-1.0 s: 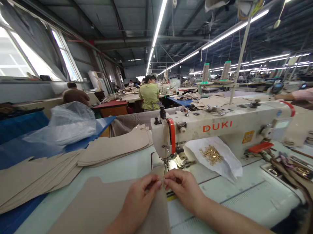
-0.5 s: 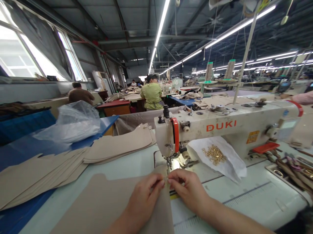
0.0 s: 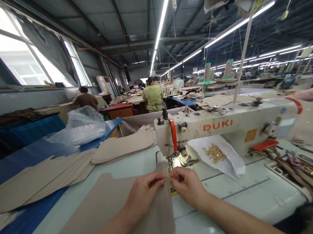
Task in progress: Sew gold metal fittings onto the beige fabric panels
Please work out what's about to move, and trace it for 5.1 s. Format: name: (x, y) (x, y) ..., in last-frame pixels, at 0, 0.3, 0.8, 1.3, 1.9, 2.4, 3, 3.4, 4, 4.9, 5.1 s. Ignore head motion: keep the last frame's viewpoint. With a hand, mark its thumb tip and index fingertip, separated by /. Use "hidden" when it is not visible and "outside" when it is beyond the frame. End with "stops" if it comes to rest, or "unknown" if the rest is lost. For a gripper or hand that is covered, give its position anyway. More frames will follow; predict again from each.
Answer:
beige fabric panel: (117, 208) (118, 214) (123, 223) (126, 223) (126, 219) (126, 214) (127, 212) (127, 212) (124, 216) (136, 194) (137, 192)
gold metal ring: (168, 177) (167, 183) (165, 182) hidden hidden hidden hidden hidden hidden hidden hidden
left hand: (163, 181)/(167, 182) (154, 181)/(157, 171) (156, 195)/(158, 177) (165, 179)/(169, 185) (165, 179)/(169, 185) (167, 178)/(169, 185) (168, 178)/(171, 184) (169, 178)/(171, 184) (168, 181)/(172, 184) (171, 166)/(175, 169) (171, 166)/(175, 168)
right hand: (172, 181)/(171, 185) (175, 186)/(174, 187) (172, 182)/(171, 183) (171, 180)/(172, 181) (185, 204)/(180, 202) (174, 201)/(176, 202) (174, 199)/(174, 202) (174, 199)/(174, 201) (173, 192)/(173, 193) (176, 178)/(175, 178) (176, 178)/(175, 177)

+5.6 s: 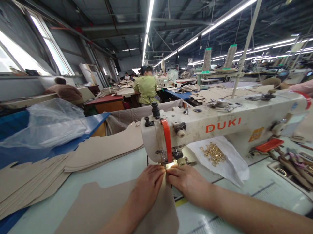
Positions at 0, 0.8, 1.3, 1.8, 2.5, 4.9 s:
beige fabric panel: (120, 208) (119, 218) (119, 216) (120, 215) (115, 217) hidden
left hand: (162, 173)/(167, 173) (161, 180)/(166, 173) (160, 180)/(167, 174) (161, 177)/(166, 171) (158, 179)/(165, 173) unknown
right hand: (170, 186)/(169, 184) (170, 193)/(169, 190) (170, 191)/(169, 189) (170, 189)/(168, 187) (168, 192)/(166, 192) unknown

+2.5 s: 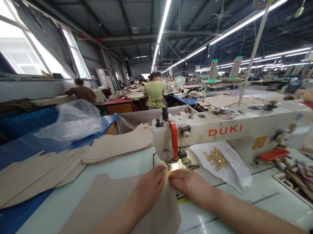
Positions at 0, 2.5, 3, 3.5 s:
beige fabric panel: (125, 205) hidden hidden (79, 103)

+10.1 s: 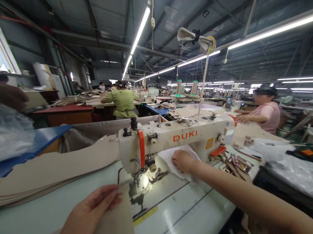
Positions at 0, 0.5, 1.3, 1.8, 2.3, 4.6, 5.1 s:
beige fabric panel: (113, 220) (111, 227) outside outside outside hidden hidden
gold metal ring: hidden hidden (151, 186) (140, 199) (139, 198) hidden hidden
left hand: (120, 190)/(117, 189) (122, 195)/(118, 194) (130, 205)/(130, 202) (130, 206)/(132, 206) (132, 206)/(132, 206) unknown
right hand: (173, 161)/(175, 163) (170, 162)/(171, 159) (153, 190)/(156, 186) (142, 198)/(142, 199) (140, 197)/(140, 197) unknown

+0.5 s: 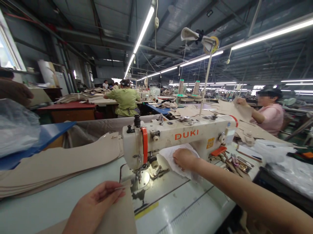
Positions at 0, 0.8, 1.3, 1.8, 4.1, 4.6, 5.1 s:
beige fabric panel: (113, 220) outside outside outside hidden hidden hidden
gold metal ring: hidden (152, 182) (141, 194) (140, 193) hidden hidden hidden
left hand: (124, 189)/(120, 189) (132, 199)/(132, 197) (132, 200)/(134, 201) (133, 201)/(133, 201) unknown
right hand: (171, 160)/(171, 157) (154, 186)/(156, 182) (144, 193)/(143, 194) (142, 192)/(141, 193) unknown

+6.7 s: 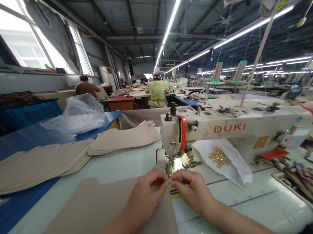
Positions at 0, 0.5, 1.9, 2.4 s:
beige fabric panel: (116, 207) (115, 208) (121, 221) (122, 222)
right hand: (172, 184)/(170, 186) (172, 182)/(171, 186) (170, 181)/(173, 182) (184, 196)/(182, 199)

